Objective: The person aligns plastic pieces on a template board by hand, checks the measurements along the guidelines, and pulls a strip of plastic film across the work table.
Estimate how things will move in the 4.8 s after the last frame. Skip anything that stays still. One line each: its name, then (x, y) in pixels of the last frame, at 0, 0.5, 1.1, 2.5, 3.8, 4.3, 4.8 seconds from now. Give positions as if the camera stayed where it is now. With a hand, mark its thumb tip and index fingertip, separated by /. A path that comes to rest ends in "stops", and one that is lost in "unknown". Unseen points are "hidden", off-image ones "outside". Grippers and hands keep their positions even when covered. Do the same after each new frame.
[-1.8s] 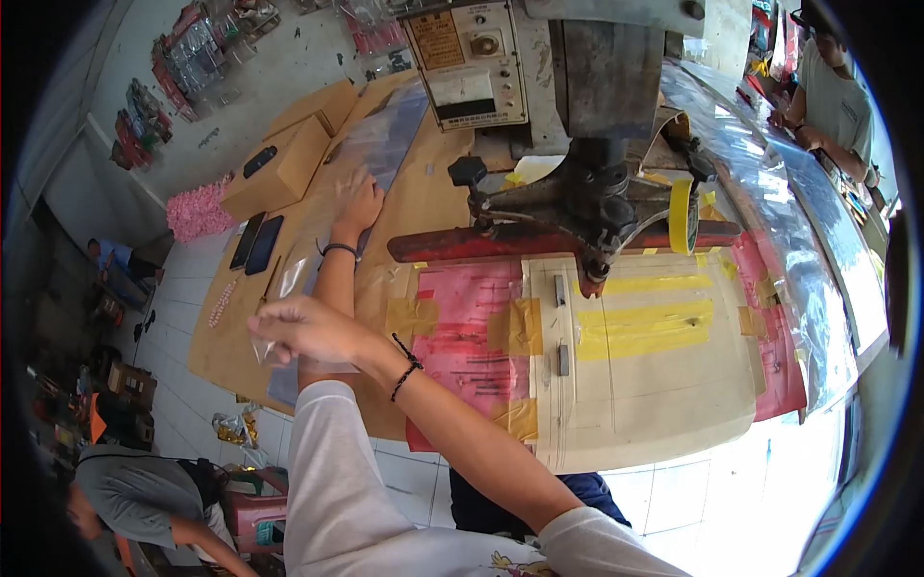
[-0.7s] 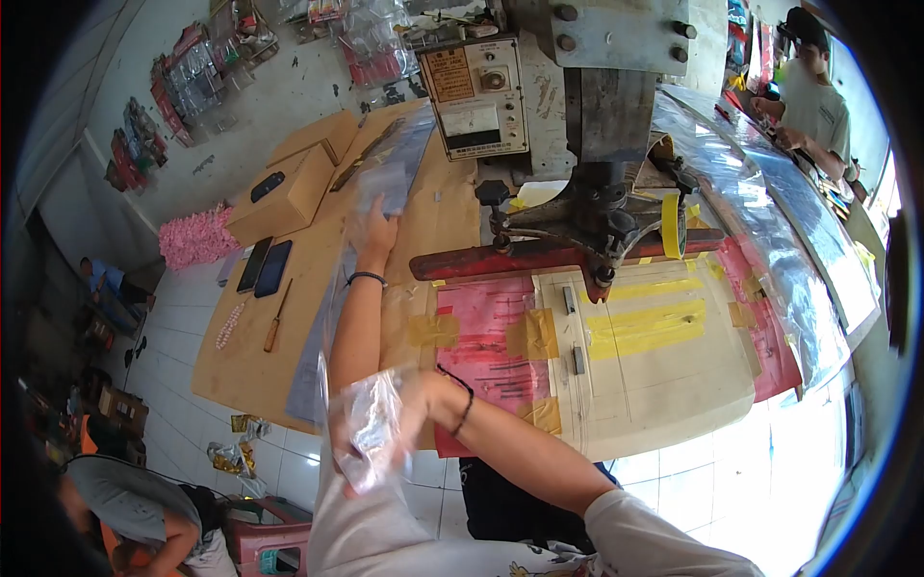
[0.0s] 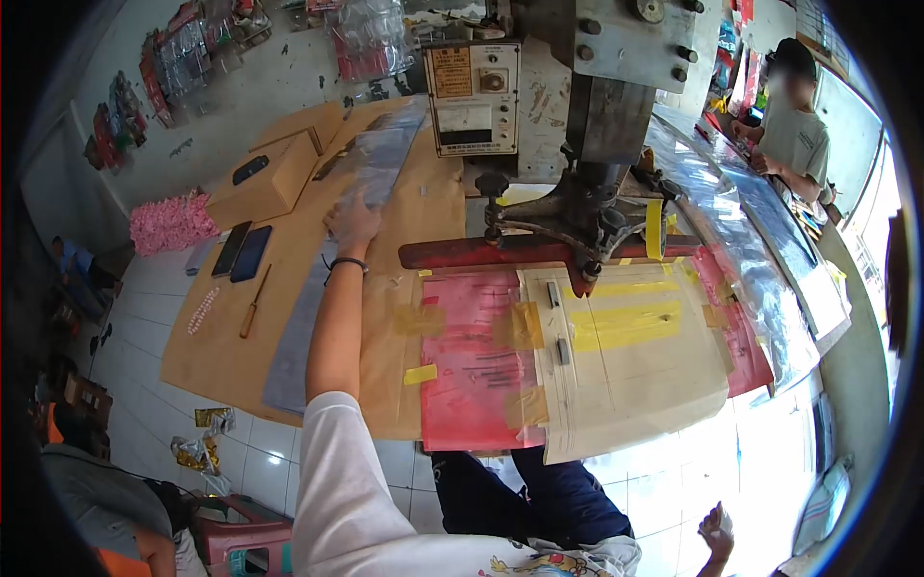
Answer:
clear plastic film strip: (498, 361) (496, 331) (497, 388) (630, 423) (611, 381) (594, 378) (586, 380)
left hand: (380, 205)/(359, 183) (365, 129)/(350, 135) (378, 247)/(374, 242) (649, 503)/(640, 456) (613, 437)/(620, 395) (591, 420)/(582, 403) (502, 424)/(495, 404)
right hand: (618, 499)/(638, 509) (652, 517)/(653, 534) (655, 533)/(650, 549) (642, 390)/(661, 400) (604, 343)/(594, 308) (599, 337)/(586, 301) (596, 338)/(585, 301)

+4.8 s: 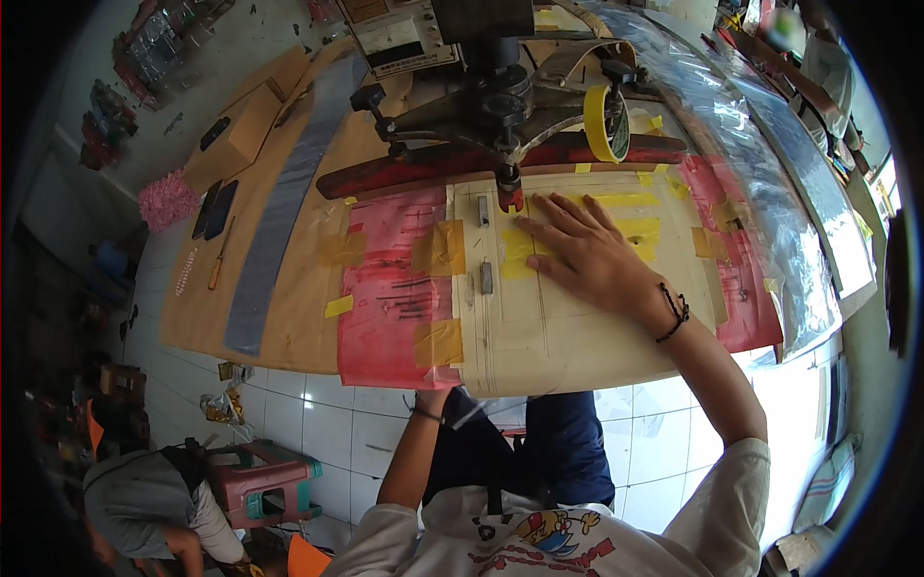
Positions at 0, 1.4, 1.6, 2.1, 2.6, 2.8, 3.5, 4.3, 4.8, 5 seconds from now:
clear plastic film strip: (552, 310) (549, 314) (547, 312) (549, 294) (542, 279) (542, 277) (540, 276) (540, 284) (541, 272) (540, 272)
left hand: (474, 354)/(467, 333) (495, 313)/(486, 271) (493, 297)/(482, 268) (486, 247)/(485, 206) (492, 252)/(498, 215) (493, 255)/(497, 224) (489, 255)/(499, 222) (484, 270)/(507, 240) stops
right hand: (531, 263)/(522, 217) (534, 276)/(523, 230) (533, 275)/(523, 230) (535, 273)/(522, 232) (531, 252)/(519, 218) (535, 247)/(522, 218) (564, 307)/(535, 251) (563, 282)/(553, 250) (560, 296)/(542, 237) (560, 285)/(540, 238)

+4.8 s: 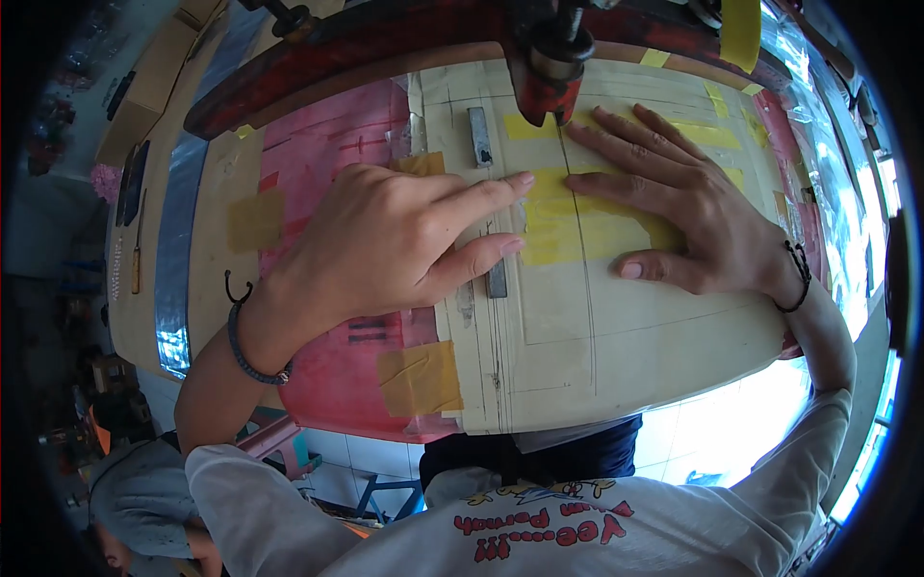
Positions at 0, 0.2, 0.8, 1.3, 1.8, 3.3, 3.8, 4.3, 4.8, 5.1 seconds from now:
left hand: (484, 239)/(517, 181) (485, 240)/(514, 182) (488, 239)/(514, 175) (491, 239)/(512, 178) (490, 237)/(519, 194) (496, 231)/(515, 186) (493, 232)/(509, 174) (479, 216)/(512, 176) (443, 210)/(502, 203) (440, 211)/(496, 203)
right hand: (610, 285)/(579, 179) (612, 270)/(577, 180) (626, 221)/(589, 168) (626, 224)/(586, 163) (631, 246)/(601, 201) (632, 211)/(600, 160) (632, 198)/(595, 149) (632, 205)/(605, 167) (631, 207)/(608, 172) (628, 274)/(612, 244)

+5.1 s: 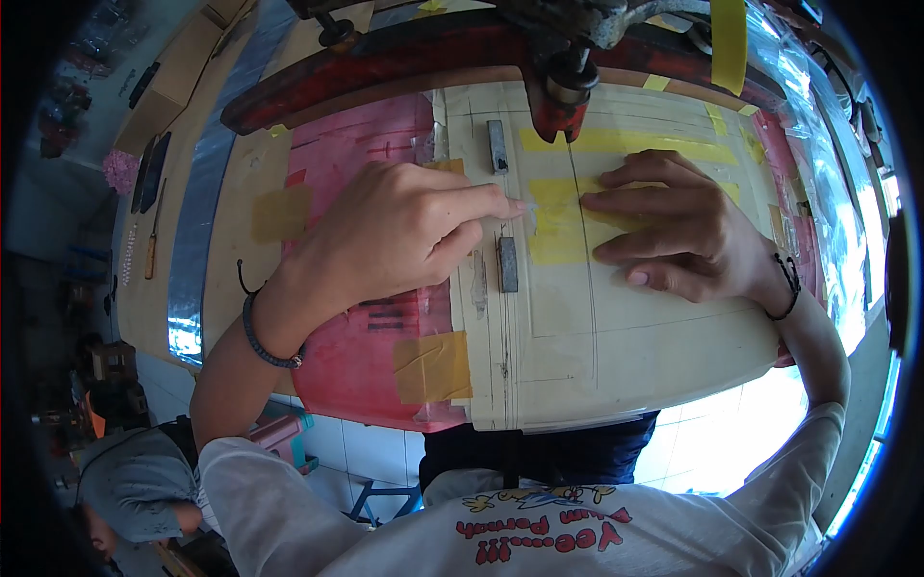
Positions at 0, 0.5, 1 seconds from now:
right hand: (628, 276)/(614, 250) (628, 299)/(606, 260) (629, 242)/(604, 193)

